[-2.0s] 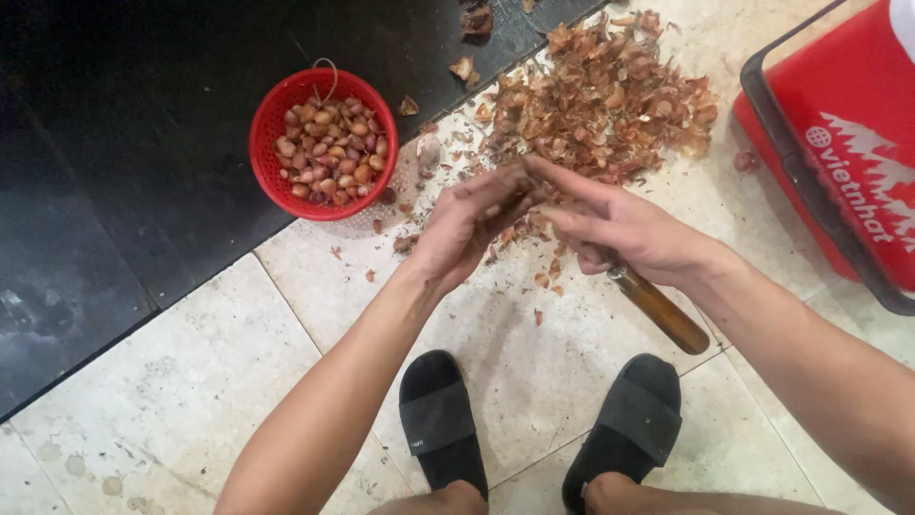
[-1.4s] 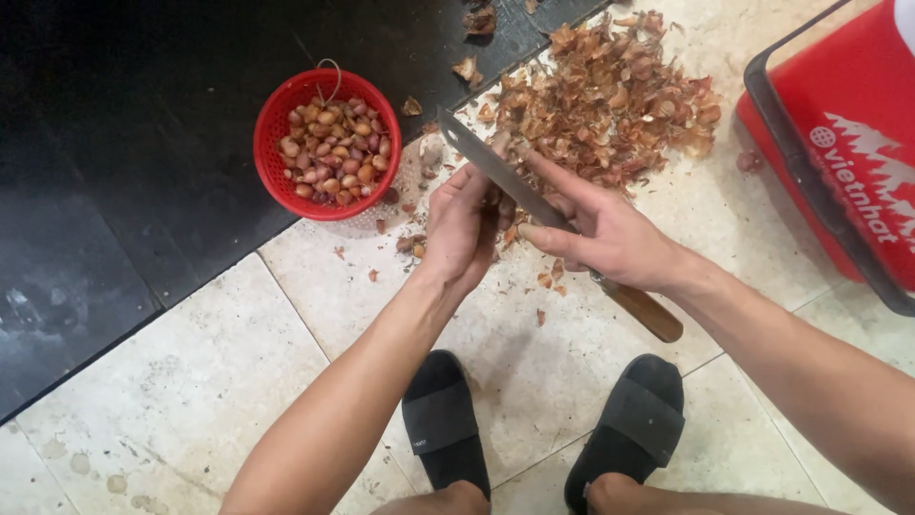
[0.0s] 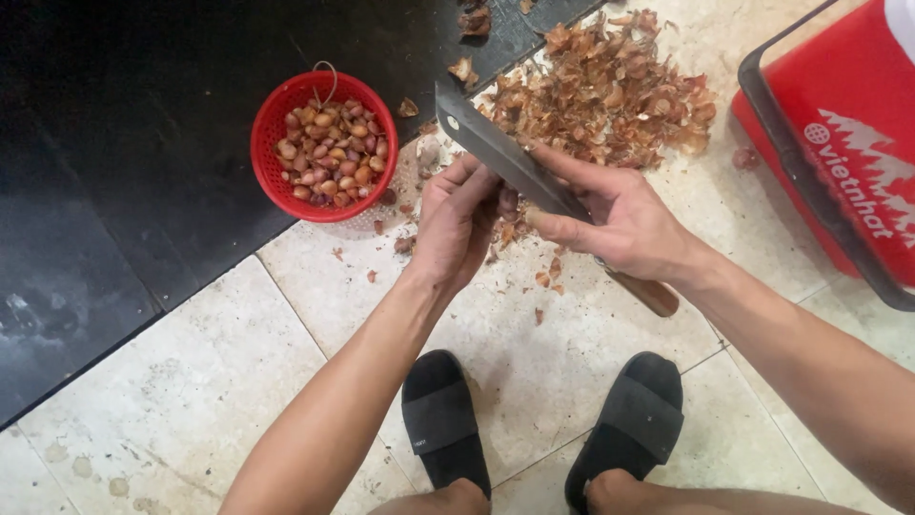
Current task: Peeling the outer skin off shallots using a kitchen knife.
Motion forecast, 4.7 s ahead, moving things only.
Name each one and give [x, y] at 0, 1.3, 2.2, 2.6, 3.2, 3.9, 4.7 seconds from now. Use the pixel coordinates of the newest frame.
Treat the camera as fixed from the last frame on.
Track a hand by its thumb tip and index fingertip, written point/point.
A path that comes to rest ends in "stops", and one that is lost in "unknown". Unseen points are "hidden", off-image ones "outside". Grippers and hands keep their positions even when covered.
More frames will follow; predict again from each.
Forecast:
kitchen knife with wooden handle: [555, 203] [587, 219] [595, 220] [594, 217] [589, 217] [589, 215] [579, 220]
small shallot: [506, 195] [466, 212] [377, 159] hidden hidden hidden hidden
small shallot: hidden hidden hidden [483, 162] [505, 158] [504, 162] [508, 154]
left hand: [489, 162]/[502, 160] [454, 169]/[495, 142] [398, 148]/[395, 141] [477, 158]/[483, 154] [490, 161]/[496, 130] [507, 169]/[507, 128] [497, 163]/[509, 134]
right hand: [539, 230]/[526, 148] [556, 192]/[559, 133] [561, 196]/[548, 144] [567, 191]/[553, 142] [557, 194]/[545, 141] [559, 194]/[540, 141] [553, 203]/[539, 142]

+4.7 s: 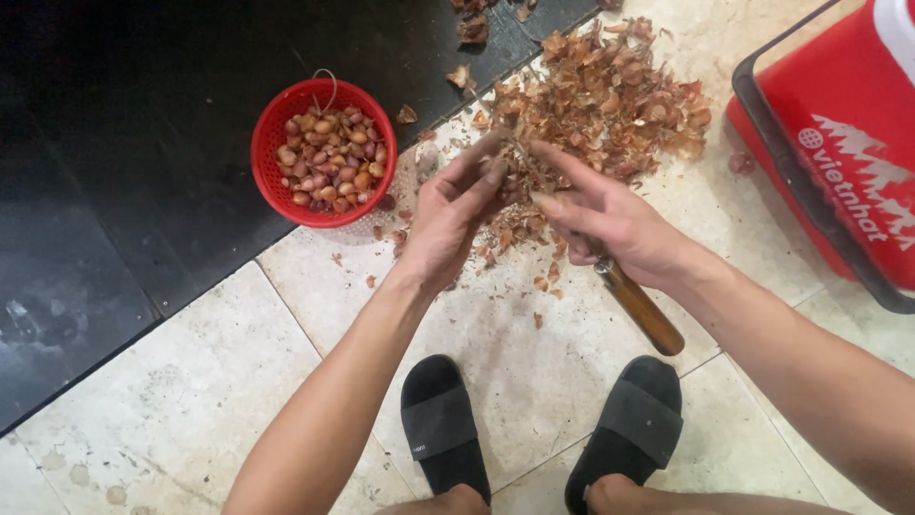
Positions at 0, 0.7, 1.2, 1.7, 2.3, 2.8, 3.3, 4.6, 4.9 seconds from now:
kitchen knife with wooden handle: [575, 225] [560, 213] [558, 218] [559, 220] [571, 217] [579, 209] [576, 216] [616, 212] [595, 217]
small shallot: [505, 160] [504, 183] [499, 195] [494, 199] [498, 149] [520, 171] [519, 168] hidden hidden
small shallot: hidden hidden hidden hidden hidden hidden hidden [439, 236] [473, 176]
left hand: [494, 169]/[506, 141] [500, 177]/[509, 160] [494, 175]/[510, 174] [494, 183]/[507, 178] [484, 171]/[487, 127] [515, 189]/[522, 163] [510, 188]/[516, 161] [449, 237]/[450, 225] [470, 179]/[481, 166]
right hand: [549, 208]/[535, 149] [532, 228]/[523, 144] [530, 236]/[525, 154] [532, 246]/[525, 159] [570, 208]/[521, 154] [595, 191]/[545, 198] [568, 205]/[527, 166] [577, 178]/[596, 131] [562, 196]/[577, 144]

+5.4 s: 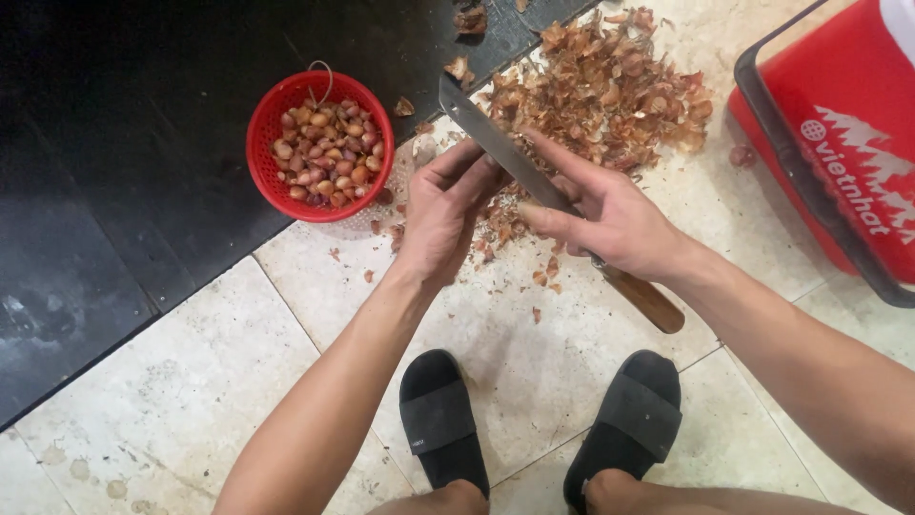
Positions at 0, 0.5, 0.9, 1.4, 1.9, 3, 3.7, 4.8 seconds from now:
kitchen knife with wooden handle: [558, 205] [556, 204] [567, 204] [582, 191] [576, 202] [624, 198] [618, 211] [578, 217]
small shallot: [496, 164] [489, 172] [503, 145] [488, 150] [502, 135] [373, 132] hidden hidden
small purple shallot: hidden hidden hidden hidden hidden [395, 245] [405, 236] [500, 148]
left hand: [488, 159]/[500, 136] [485, 162]/[495, 145] [481, 150]/[494, 116] [478, 152]/[495, 149] [483, 153]/[492, 130] [369, 130]/[375, 118] [418, 243]/[414, 221] [483, 161]/[488, 133]
right hand: [532, 220]/[529, 130] [531, 230]/[527, 142] [562, 204]/[521, 147] [577, 179]/[539, 130] [560, 189]/[543, 146] [593, 153]/[575, 132] [575, 169]/[585, 135] [547, 203]/[531, 140]

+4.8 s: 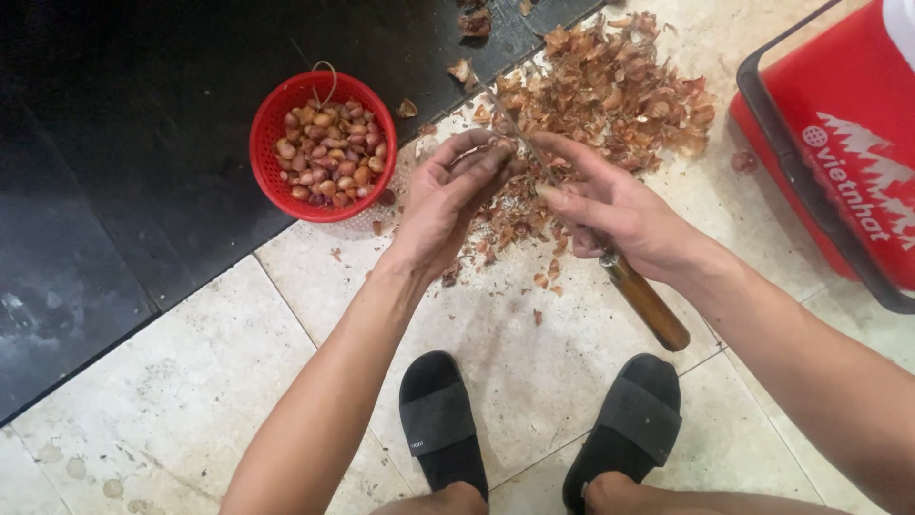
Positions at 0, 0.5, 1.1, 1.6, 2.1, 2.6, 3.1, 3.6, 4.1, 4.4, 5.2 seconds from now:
kitchen knife with wooden handle: [582, 217] [582, 216] [553, 219] [577, 202] [561, 211] [549, 211] [544, 212] [545, 208] [543, 211] [543, 202] [574, 206]
small purple shallot: [505, 147] [471, 166] [482, 176] [515, 154] [500, 173] [492, 188] [479, 191] [481, 188] [478, 189] [481, 194] [519, 159]
left hand: [487, 161]/[492, 133] [471, 134]/[473, 180] [488, 146]/[503, 143] [501, 166]/[510, 145] [489, 167]/[497, 145] [477, 173]/[489, 164] [474, 164]/[490, 161] [474, 163]/[487, 160] [472, 160]/[485, 156] [476, 163]/[485, 155] [510, 171]/[506, 142]
right hand: [551, 203]/[535, 140] [551, 199]/[533, 150] [524, 242]/[517, 132] [567, 192]/[529, 145] [537, 226]/[521, 144] [532, 240]/[522, 152] [534, 246]/[516, 153] [531, 250]/[514, 146] [533, 253]/[515, 142] [527, 249]/[519, 139] [570, 199]/[528, 147]

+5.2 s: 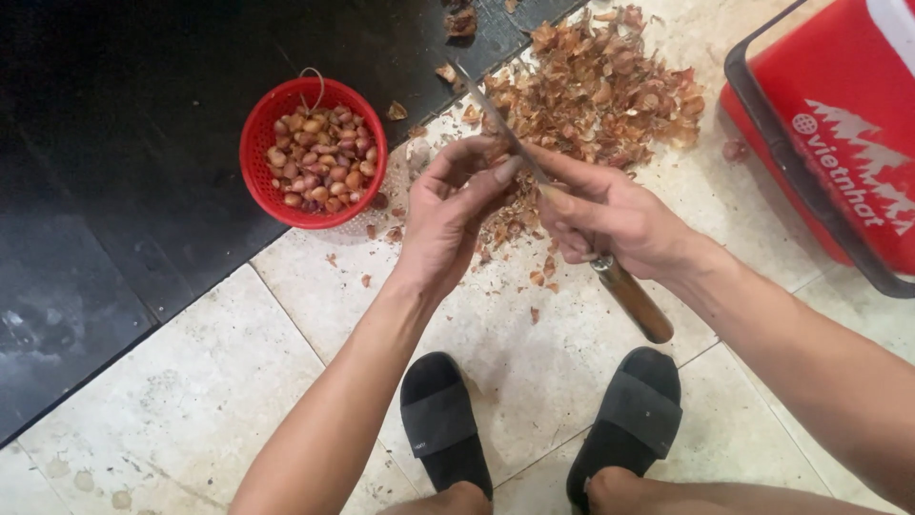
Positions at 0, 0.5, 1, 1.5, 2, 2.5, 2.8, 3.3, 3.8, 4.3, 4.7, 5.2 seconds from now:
kitchen knife with wooden handle: [562, 206] [568, 194] [555, 215] [555, 218] [583, 200] [561, 233] [634, 178] [622, 205] [620, 204] [563, 219] [548, 217] [545, 205]
small purple shallot: [505, 162] [480, 178] [479, 184] [484, 195] [492, 189] [504, 188] [467, 218] [322, 149] hidden hidden hidden hidden
small shallot: hidden hidden hidden hidden hidden hidden hidden [410, 261] [414, 256] [478, 173] [489, 174] [495, 174]
left hand: [498, 173]/[493, 144] [473, 170]/[492, 150] [474, 166]/[470, 113] [477, 167]/[499, 165] [502, 195]/[498, 209] [495, 175]/[508, 199] [460, 207]/[481, 223] [331, 153]/[337, 131] [421, 259]/[419, 257] [459, 181]/[474, 164] [477, 171]/[488, 147] [481, 173]/[494, 145]
right hand: [558, 200]/[515, 149] [564, 186]/[523, 145] [550, 205]/[507, 148] [541, 207]/[513, 161] [559, 177]/[532, 143] [539, 213]/[514, 176] [598, 137]/[604, 100] [574, 168]/[617, 121] [582, 155]/[595, 140] [533, 215]/[532, 150] [523, 233]/[510, 146] [533, 229]/[511, 148]

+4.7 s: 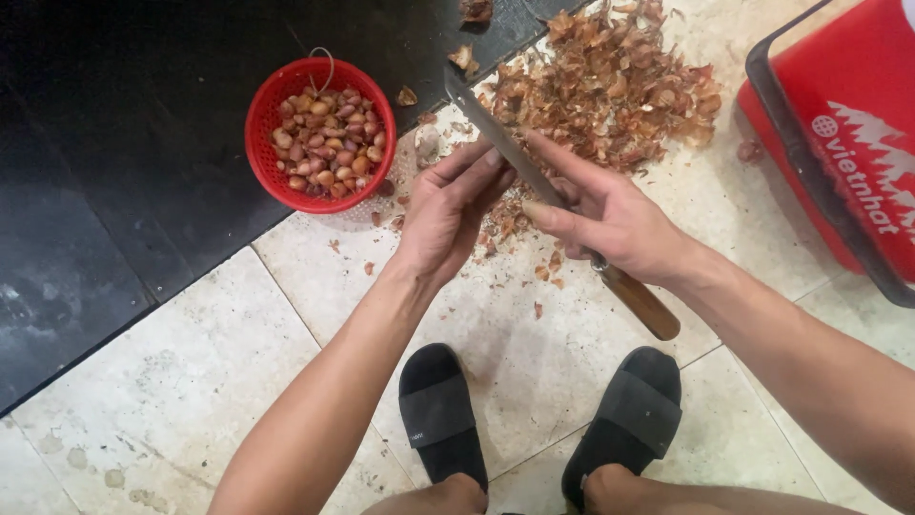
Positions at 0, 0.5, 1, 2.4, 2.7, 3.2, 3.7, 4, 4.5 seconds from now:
kitchen knife with wooden handle: [560, 209] [558, 196] [563, 205] [603, 193] [609, 191] [586, 211] [542, 214] [548, 204] [561, 199]
small shallot: [502, 163] [508, 163] [513, 149] [347, 128] hidden hidden hidden hidden hidden
small shallot: hidden hidden hidden [404, 265] [404, 243] [449, 200] [481, 179] [496, 173] [484, 164]
left hand: [489, 160]/[501, 136] [494, 162]/[508, 134] [499, 156]/[508, 130] [357, 135]/[360, 122] [410, 234]/[413, 223] [441, 201]/[447, 191] [479, 158]/[495, 158] [485, 163]/[500, 153] [469, 166]/[486, 164]
right hand: [535, 223]/[524, 135] [545, 219]/[525, 137] [549, 206]/[527, 136] [583, 143]/[565, 128] [585, 142]/[592, 116] [555, 178]/[553, 141] [514, 238]/[508, 134] [528, 215]/[516, 144] [559, 209]/[518, 159]

